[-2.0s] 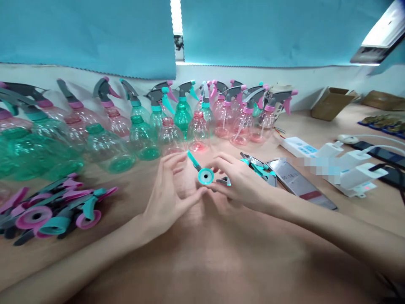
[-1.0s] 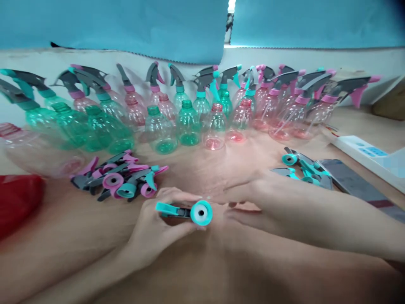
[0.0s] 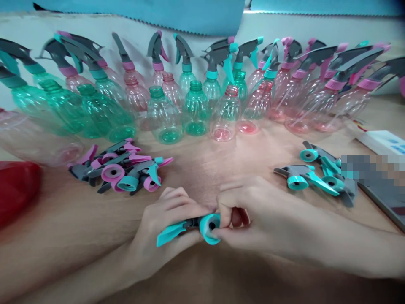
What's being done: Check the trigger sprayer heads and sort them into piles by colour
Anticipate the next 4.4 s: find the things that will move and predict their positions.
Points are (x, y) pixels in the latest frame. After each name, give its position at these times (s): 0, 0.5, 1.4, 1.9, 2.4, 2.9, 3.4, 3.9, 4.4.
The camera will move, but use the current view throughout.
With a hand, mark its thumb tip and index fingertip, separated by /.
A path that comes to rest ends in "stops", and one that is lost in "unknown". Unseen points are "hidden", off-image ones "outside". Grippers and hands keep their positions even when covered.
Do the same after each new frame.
teal and grey trigger sprayer head: (199, 226) (202, 220) (200, 214) (199, 213) (198, 213) (198, 214) (199, 218) (198, 215) (205, 245)
white round gasket: (212, 227) (214, 217) (216, 205) (211, 209) (210, 210) (210, 211) (211, 218) (210, 213) (216, 240)
left hand: (211, 230)/(216, 218) (212, 223)/(211, 217) (214, 219)/(213, 205) (214, 221)/(211, 207) (213, 221)/(210, 213) (214, 221)/(211, 212) (216, 224)/(214, 217) (215, 222)/(212, 212) (210, 240)/(218, 227)
right hand: (219, 232)/(232, 236) (234, 233)/(234, 240) (230, 206)/(236, 221) (219, 201)/(217, 208) (229, 207)/(224, 217) (227, 208)/(233, 227) (228, 205)/(217, 220) (219, 218)/(212, 222) (245, 250)/(232, 262)

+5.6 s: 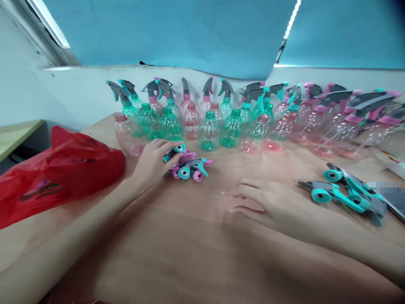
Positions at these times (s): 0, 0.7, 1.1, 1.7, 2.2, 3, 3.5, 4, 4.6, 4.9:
teal and grey trigger sprayer head: (325, 193) (319, 188) (307, 184) (279, 199) (259, 199) (263, 205) (262, 202) (258, 203) (238, 205) (237, 209)
white round gasket: (320, 197) hidden hidden (278, 192) (260, 191) (267, 197) (267, 191) (268, 185) (263, 199) (260, 201)
left hand: (183, 155)/(183, 145) (241, 190)/(247, 186) (285, 193)/(292, 191) (288, 203)/(291, 189) (274, 203)/(260, 191) (269, 206)/(275, 186) (271, 200)/(272, 188) (268, 204)/(265, 186) (247, 202)/(251, 187) (243, 206)/(250, 190)
right hand: (237, 208)/(227, 198) (303, 192)/(296, 179) (306, 191)/(299, 176) (293, 190)/(278, 193) (274, 190)/(266, 190) (273, 198)/(256, 156) (279, 192)/(256, 168) (276, 180)/(273, 183) (276, 208)/(268, 200) (261, 209)/(261, 201)

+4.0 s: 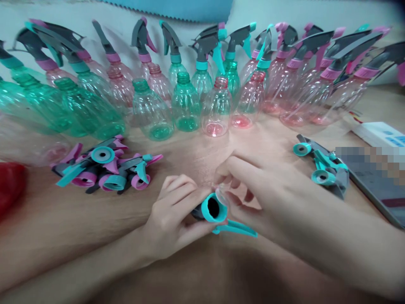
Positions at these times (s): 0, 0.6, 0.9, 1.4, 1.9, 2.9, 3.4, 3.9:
teal and grey trigger sprayer head: (216, 214) (192, 228) (187, 236) (188, 236) (188, 234) (189, 237) (189, 237) (191, 246)
white round gasket: (221, 197) (220, 210) (218, 209) (219, 214) (188, 230) (186, 231) (186, 232) (182, 243)
left hand: (222, 222)/(218, 197) (196, 224)/(199, 204) (190, 230)/(196, 209) (194, 232)/(198, 210) (200, 233)/(194, 222) (197, 237)/(191, 226) (197, 239)/(194, 223) (192, 244)/(189, 236)
right hand: (230, 189)/(226, 194) (234, 222)/(228, 208) (219, 221)/(222, 206) (219, 219)/(222, 214) (192, 235)/(205, 226) unknown

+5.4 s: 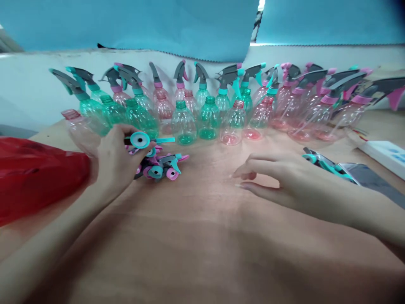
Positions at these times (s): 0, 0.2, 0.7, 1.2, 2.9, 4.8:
teal and grey trigger sprayer head: (142, 140) (153, 151) (179, 147) stops
teal and grey trigger sprayer head: (318, 159) (318, 159) (318, 159) (312, 154) (230, 196) hidden
white round gasket: (140, 140) (151, 149) (162, 148) (173, 146) stops
white round gasket: hidden hidden hidden (306, 153) (230, 185) hidden
left hand: (152, 143)/(138, 133) (160, 154)/(152, 146) (198, 168)/(194, 156) (279, 188)/(281, 187) (226, 198)/(227, 186) unknown
right hand: (248, 185)/(241, 186) (260, 186)/(253, 182) (318, 173)/(313, 166) (303, 158)/(297, 151) (235, 186)/(232, 184) (234, 180)/(227, 191)

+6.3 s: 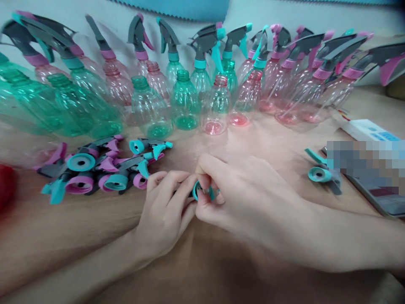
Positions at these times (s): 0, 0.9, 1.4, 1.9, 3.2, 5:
teal and grey trigger sprayer head: (202, 191) (204, 191) (207, 197) (202, 192) (201, 193) (194, 200)
white round gasket: hidden (203, 192) (207, 198) (201, 192) (202, 192) (197, 202)
left hand: (194, 194)/(203, 181) (201, 197)/(202, 181) (208, 204)/(203, 187) (199, 198)/(200, 182) (203, 202)/(204, 179) (201, 207)/(197, 194)
right hand: (212, 188)/(210, 195) (231, 210)/(240, 231) (218, 197)/(225, 198) (211, 200)/(213, 198) (219, 201)/(226, 213) unknown

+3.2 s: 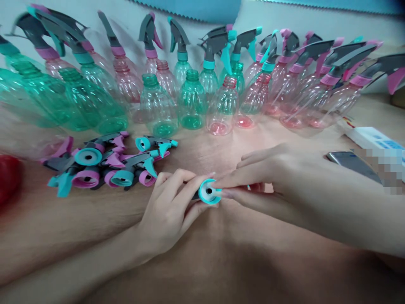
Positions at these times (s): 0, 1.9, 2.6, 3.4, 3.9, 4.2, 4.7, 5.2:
teal and grey trigger sprayer head: (209, 192) (200, 199) (202, 203) (202, 194) (206, 194) (206, 184) (199, 179) (199, 181)
white round gasket: (209, 191) (204, 200) hidden hidden hidden (205, 185) (203, 183) (202, 180)
left hand: (209, 200)/(211, 178) (207, 205)/(204, 192) (198, 203)/(208, 200) (198, 198)/(209, 193) (199, 197)/(210, 189) (200, 192)/(207, 182) (202, 185)/(199, 176) (204, 190)/(198, 181)

